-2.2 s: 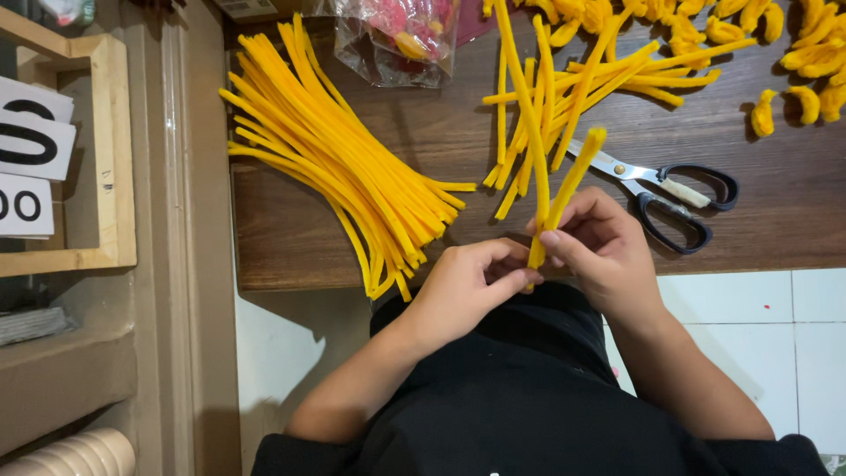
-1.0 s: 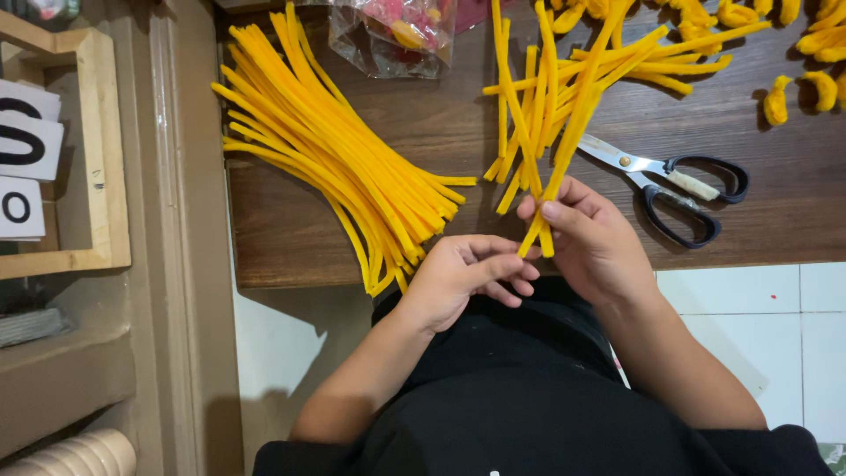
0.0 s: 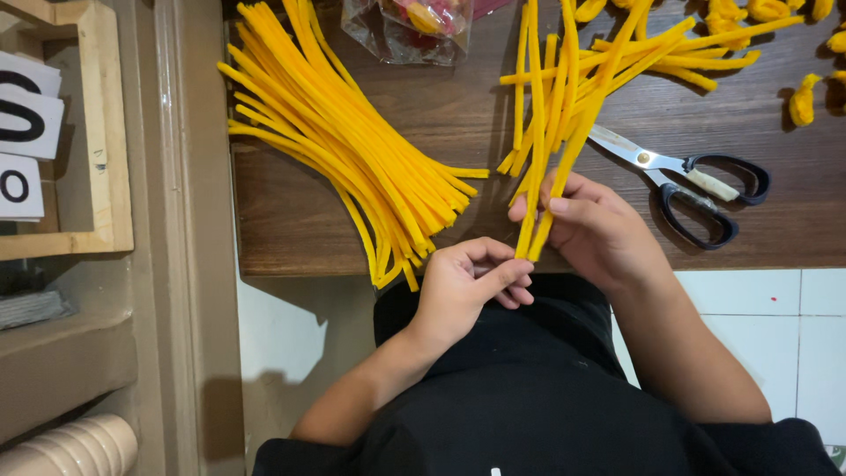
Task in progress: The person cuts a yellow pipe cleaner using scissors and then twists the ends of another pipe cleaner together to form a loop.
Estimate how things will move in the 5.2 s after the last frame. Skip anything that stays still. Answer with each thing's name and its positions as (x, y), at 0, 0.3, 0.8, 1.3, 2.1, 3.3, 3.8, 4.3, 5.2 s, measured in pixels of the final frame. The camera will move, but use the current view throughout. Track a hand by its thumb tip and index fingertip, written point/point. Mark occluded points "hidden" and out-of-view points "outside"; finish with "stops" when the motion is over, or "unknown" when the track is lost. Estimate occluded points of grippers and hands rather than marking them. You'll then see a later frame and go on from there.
long yellow pipe cleaner: (538, 126) (527, 127) (528, 133) (528, 133) (527, 132) (566, 123) (570, 126) (596, 127) (648, 122)
short yellow pipe cleaner: (563, 172) (552, 174) (554, 175) (557, 175) (558, 174) (564, 177) (578, 191) (582, 199) (595, 212)
left hand: (529, 264)/(526, 267) (528, 270)/(525, 270) (532, 281)/(532, 278) (535, 272)/(535, 279) (541, 269)/(536, 277) (546, 278)/(536, 284) (534, 269)/(526, 267) (543, 287)/(533, 294) (550, 306)/(538, 308)
right hand: (552, 201)/(539, 204) (539, 216)/(522, 209) (531, 224)/(524, 217) (537, 222)/(526, 213) (538, 226)/(544, 218) (549, 231)/(554, 203) (519, 258)/(516, 246) (542, 237)/(538, 223) (609, 189)/(605, 188)

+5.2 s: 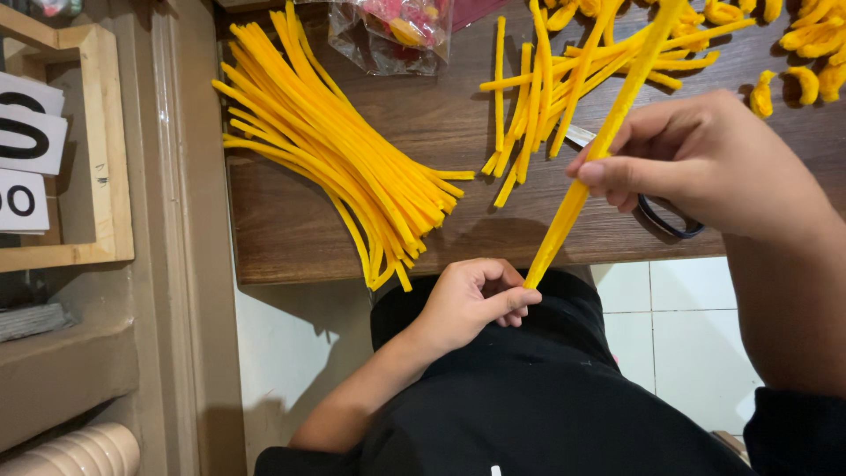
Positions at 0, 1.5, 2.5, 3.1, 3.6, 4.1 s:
long yellow pipe cleaner: (615, 119) (586, 127) (498, 104) (495, 103) stops
short yellow pipe cleaner: (572, 205) (547, 233) (513, 180) stops
left hand: (537, 297)/(525, 300) (565, 188)/(594, 193) (499, 120)/(538, 119) (498, 122)/(537, 121) (493, 123)/(535, 122) (491, 122)/(532, 121)
right hand: (581, 181)/(578, 181) (561, 170)/(579, 191) (524, 283)/(532, 250) (523, 271)/(525, 249) (519, 270)/(516, 250) (517, 269)/(515, 249)

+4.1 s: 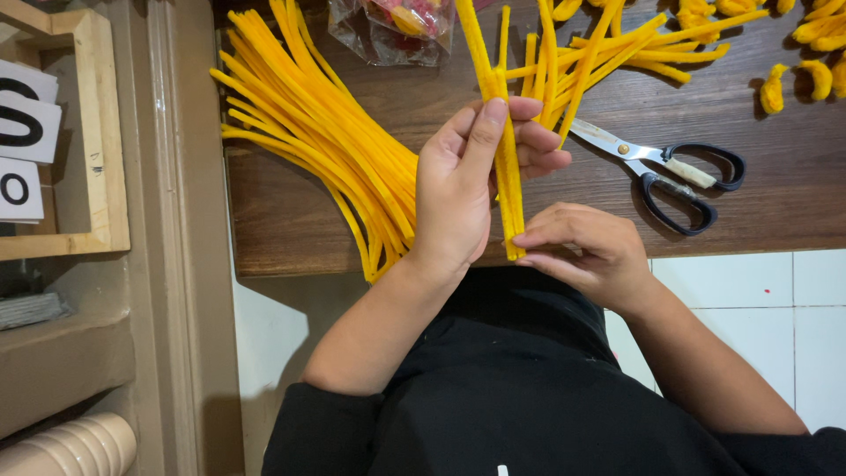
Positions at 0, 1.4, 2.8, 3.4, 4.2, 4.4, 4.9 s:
black-handled scissors: (646, 163) (646, 163) (646, 163) (646, 163) (650, 160) (654, 176) (650, 252)
long yellow pipe cleaner: (492, 93) (565, 116) (683, 149) (683, 157) (619, 113) (634, 109) (627, 124)
short yellow pipe cleaner: (510, 172) (534, 224) (541, 282) (565, 245) (527, 236) (563, 176) (564, 176)
left hand: (494, 112)/(536, 111) (552, 175)/(581, 189) (575, 237)/(596, 264) (586, 251)/(562, 262) (563, 184)/(580, 232) (555, 177)/(570, 221) (557, 178)/(571, 216)
right hand: (518, 264)/(516, 243) (617, 187)/(608, 172) (591, 231)/(577, 224) (589, 226)/(586, 221) (665, 203)/(694, 162) (673, 212)/(692, 189) (667, 312)/(635, 256)

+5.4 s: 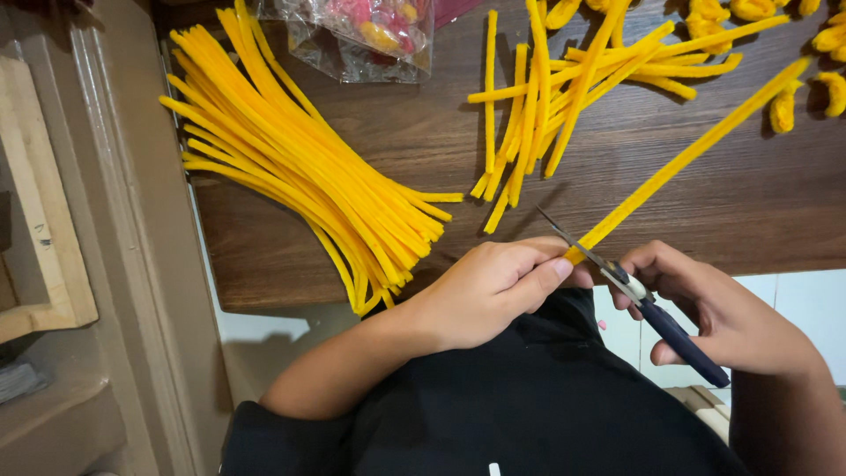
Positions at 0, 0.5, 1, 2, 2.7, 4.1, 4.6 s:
black-handled scissors: (634, 291) (626, 295) (635, 295) (649, 215) stops
long yellow pipe cleaner: (634, 201) (621, 199) (540, 249) (529, 237) (525, 198) stops
short yellow pipe cleaner: hidden hidden hidden (571, 221) (770, 133) (763, 165) (763, 165)
bundle of yellow pipe cleaners: (308, 159) (308, 159) (308, 159) (308, 159) (290, 148) (285, 177) (318, 189)
short yellow pipe cleaner: hidden hidden hidden hidden hidden (600, 29) (622, 25)
left hand: (567, 263)/(590, 288) (565, 259)/(580, 285) (537, 257)/(547, 286) (540, 202)/(551, 166) (438, 221)/(421, 199) (443, 197)/(416, 179) (358, 268)/(297, 203)
right hand: (651, 363)/(619, 285) (620, 330)/(618, 305) (621, 318)/(631, 301) (572, 244)/(579, 252) (787, 175)/(798, 180) (643, 34)/(655, 35) (641, 32)/(653, 34)

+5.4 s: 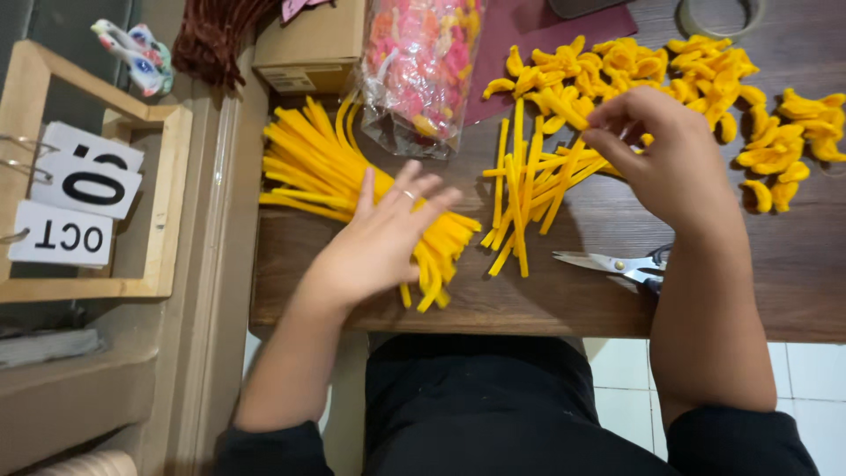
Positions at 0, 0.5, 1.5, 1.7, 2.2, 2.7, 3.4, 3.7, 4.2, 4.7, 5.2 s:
short yellow pipe cleaner: (582, 122) (554, 157) (538, 158) (538, 159) (537, 166) (534, 171) (532, 166) (528, 147) (537, 162) stops
left hand: (412, 273)/(456, 196) (498, 138)/(533, 125) (521, 181)/(536, 183) (526, 189)/(535, 189) (532, 204)/(545, 206) (537, 215)/(546, 220) (540, 209)/(541, 210) (484, 146)/(517, 149) (501, 159)/(506, 188) (502, 162)/(516, 158) (503, 167)/(512, 159)
right hand: (589, 135)/(597, 133) (539, 153)/(542, 153) (548, 148)/(536, 145) (548, 147)/(543, 139) (546, 152)/(537, 149) (545, 143)/(531, 139) (536, 156)/(513, 149) (533, 156)/(521, 131) (522, 173)/(529, 164) (526, 165)/(535, 159) (521, 168)/(528, 158)

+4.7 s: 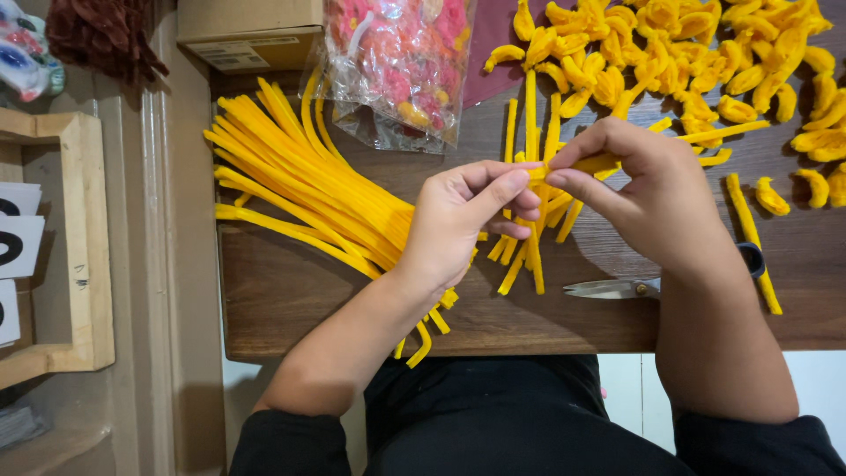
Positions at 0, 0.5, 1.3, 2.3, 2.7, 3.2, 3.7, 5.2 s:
short yellow pipe cleaner: (568, 168) (565, 169) (539, 163) (558, 171) (568, 179) (563, 200) (551, 193) (560, 169)
left hand: (522, 178)/(538, 166) (523, 183)/(533, 169) (496, 160)/(504, 157) (515, 180)/(523, 168) (525, 196)/(532, 185) (519, 186)/(530, 193) (522, 191)/(519, 194) (538, 195)/(534, 193)
right hand: (552, 179)/(564, 171) (545, 182)/(557, 171) (549, 172)/(556, 153) (546, 171)/(551, 166) (554, 183)/(555, 179) (552, 188)/(558, 189) (540, 190)/(551, 188) (561, 172)/(566, 161)

